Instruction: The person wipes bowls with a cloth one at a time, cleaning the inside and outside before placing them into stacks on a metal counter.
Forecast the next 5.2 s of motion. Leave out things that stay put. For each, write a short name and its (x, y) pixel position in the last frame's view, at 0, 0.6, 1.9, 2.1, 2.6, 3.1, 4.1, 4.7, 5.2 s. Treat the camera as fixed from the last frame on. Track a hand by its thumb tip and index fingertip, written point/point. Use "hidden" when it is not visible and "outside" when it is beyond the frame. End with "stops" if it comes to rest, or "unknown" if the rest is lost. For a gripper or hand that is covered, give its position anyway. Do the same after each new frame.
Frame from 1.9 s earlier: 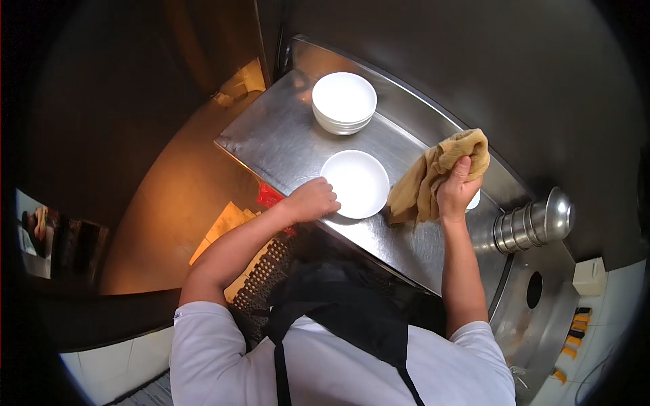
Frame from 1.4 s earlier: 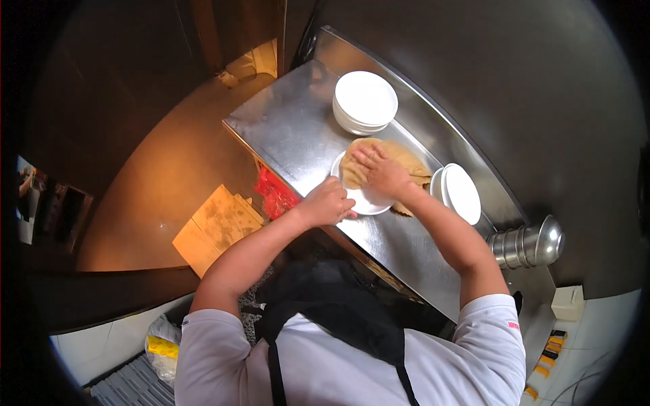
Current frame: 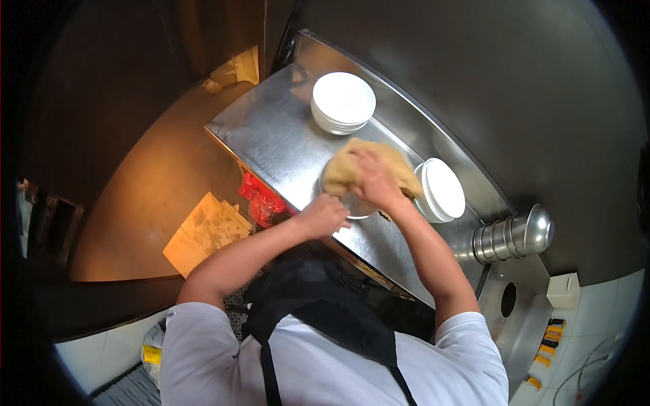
tan cloth: (368, 165) (391, 166) (384, 175) (379, 177) (413, 161) (418, 173) (385, 187) (398, 174) (394, 166)
white ceramic bowl: (352, 193) (355, 183) (351, 186) (351, 183) (356, 183) (352, 179) (364, 177) (378, 146) (369, 142)
left hand: (347, 229)/(337, 220) (347, 218)/(338, 203) (348, 222)/(335, 207) (346, 222)/(333, 193) (335, 209)/(335, 183) (328, 210)/(332, 199) (360, 206)/(359, 194) (381, 172)/(381, 163) (371, 169)/(370, 153)
right hand: (349, 183)/(350, 158) (367, 173)/(366, 169) (346, 188)/(358, 167) (329, 196)/(335, 181) (428, 147)/(422, 151) (384, 191)/(392, 182) (351, 209)/(372, 176) (386, 177)/(383, 162) (390, 165)/(383, 151)

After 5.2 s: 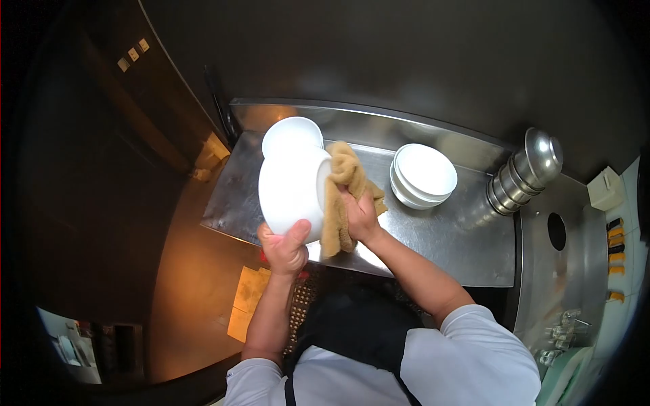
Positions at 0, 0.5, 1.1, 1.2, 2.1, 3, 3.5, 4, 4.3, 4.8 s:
tan cloth: (341, 193) (350, 201) (351, 199) (337, 213) (382, 232) (478, 232) (472, 243) (474, 242) (480, 239) (459, 237)
white ceramic bowl: (295, 193) (317, 210) (312, 168) (304, 173) (280, 124) (291, 138) stops
white ceramic bowl: (426, 171) (426, 171) (426, 171) (426, 171) (426, 171) (428, 170) (430, 175) (424, 151) (416, 152) (346, 171)
left hand: (303, 218)/(297, 204) (341, 248)/(335, 227) (263, 176)/(288, 161) (259, 177)/(283, 162) (297, 149)/(288, 142) (429, 206)/(430, 183) (444, 185)/(430, 192) (413, 130)/(424, 135) (405, 132)/(417, 136) (341, 190)/(339, 177)
right hand: (334, 195)/(325, 184) (335, 163)/(320, 156) (362, 165)/(357, 157) (345, 188)/(347, 168) (397, 229)/(395, 217) (513, 224)/(518, 219) (504, 240)/(503, 234) (508, 247)/(506, 238) (513, 246)/(512, 237) (465, 244)/(468, 229)

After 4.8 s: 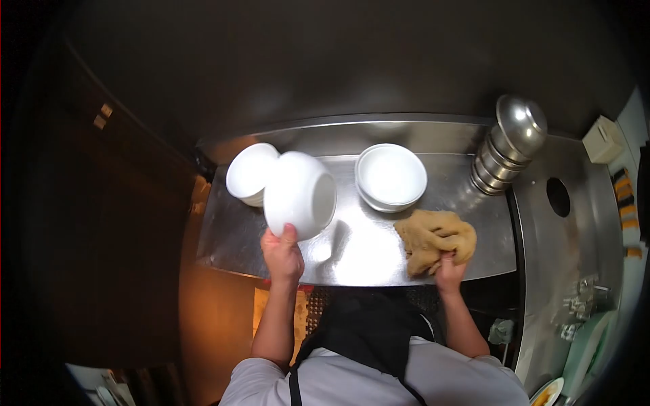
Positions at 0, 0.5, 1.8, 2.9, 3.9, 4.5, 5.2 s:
tan cloth: (435, 239) (318, 236) (308, 238) (285, 241) (317, 241) (305, 252) (329, 253)
white ceramic bowl: (300, 196) (274, 249) (233, 246) (248, 259) (250, 218) (252, 216) (275, 222)
left hand: (287, 223)/(287, 207) (307, 260)/(307, 253) (262, 250)/(258, 235) (285, 256)/(284, 247) (224, 238)/(248, 209) (220, 230)/(243, 202) (254, 237)/(271, 214)
right hand: (441, 246)/(445, 228) (297, 223)/(298, 200) (297, 252)/(296, 230) (268, 241)/(266, 205) (307, 180)/(299, 185) (312, 200)/(305, 197) (336, 201)/(316, 208)

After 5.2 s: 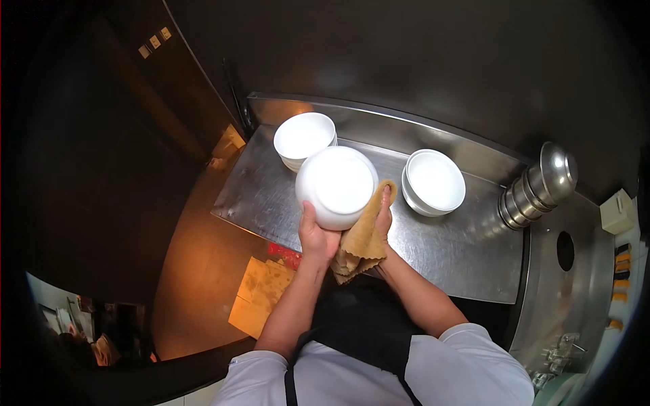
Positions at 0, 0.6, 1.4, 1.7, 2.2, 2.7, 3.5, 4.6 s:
tan cloth: (364, 235) (406, 192) (351, 199) (345, 197) (348, 206) (349, 210) (353, 195) (357, 203)
white ceramic bowl: (337, 187) (311, 197) (325, 221) (318, 222) (320, 220) (323, 217) (329, 221) (331, 218)
left hand: (302, 198)/(321, 181) (314, 209)/(314, 202) (328, 256)/(324, 250) (327, 255)/(315, 252) (337, 256)/(324, 243) (336, 254)/(320, 244) (340, 251)/(316, 240) (342, 251)/(320, 241)
right hand: (386, 188)/(363, 189) (434, 144)/(434, 139) (316, 222)/(308, 213) (327, 225)/(329, 212) (344, 187)/(344, 191) (315, 229)/(315, 229) (326, 207)/(324, 200) (342, 233)/(352, 221)

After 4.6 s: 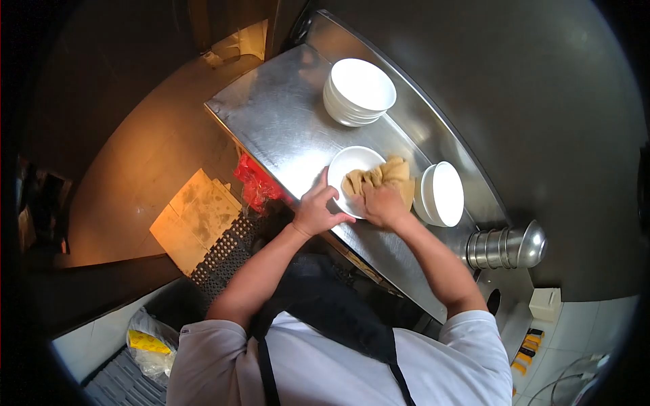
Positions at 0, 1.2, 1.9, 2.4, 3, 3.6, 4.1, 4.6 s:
tan cloth: (384, 178) (376, 157) (405, 189) (400, 198) (384, 176) (373, 156) (394, 173) (393, 211)
white ceramic bowl: (357, 180) (354, 185) (356, 178) (351, 176) (348, 175) (361, 194) (360, 191) (363, 180)
left hand: (351, 218)/(334, 197) (343, 217)/(336, 209) (342, 221)/(346, 195) (341, 214)/(338, 203) (338, 214)/(332, 207) (337, 226)/(331, 215) (342, 223)/(339, 216) (356, 228)/(357, 216)
right hand: (356, 199)/(367, 191) (360, 172)/(360, 156) (433, 177)/(418, 176) (406, 204)/(401, 198) (375, 202)/(374, 188) (350, 171)/(337, 171) (377, 178)/(371, 167) (388, 201)/(388, 188)

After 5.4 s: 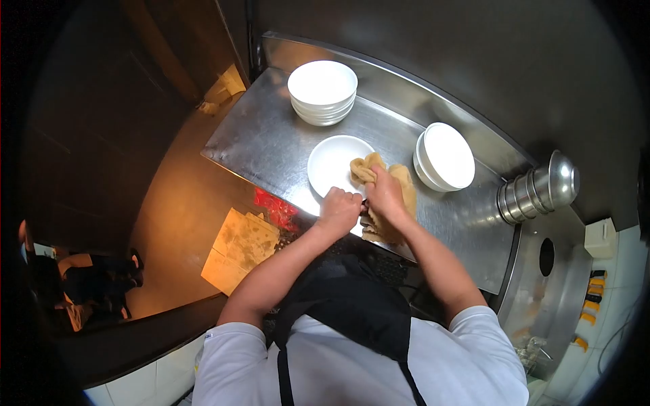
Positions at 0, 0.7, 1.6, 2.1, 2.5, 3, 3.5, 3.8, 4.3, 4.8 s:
tan cloth: (388, 191) (382, 198) (364, 161) (374, 166) (380, 168) (384, 177) (427, 195) (438, 195) (417, 192) (404, 178)
white ceramic bowl: (340, 168) (340, 167) (333, 165) (337, 166) (337, 166) (343, 166) (354, 171) (361, 168) (391, 167) (353, 147)
left hand: (362, 210)/(353, 207) (348, 205)/(339, 205) (338, 205)/(333, 196) (339, 206)/(330, 199) (339, 206)/(331, 197) (346, 208)/(337, 196) (319, 185)/(323, 184) (349, 202)/(348, 196) (393, 201)/(391, 185) (355, 174)/(350, 155)
right hand: (372, 182)/(369, 172) (367, 186)/(368, 176) (342, 196)/(341, 195) (346, 193)/(348, 192) (350, 192)/(349, 189) (340, 200)/(345, 189) (459, 175)/(455, 152) (461, 181)/(463, 165) (426, 149)/(415, 138) (379, 185)/(384, 154)

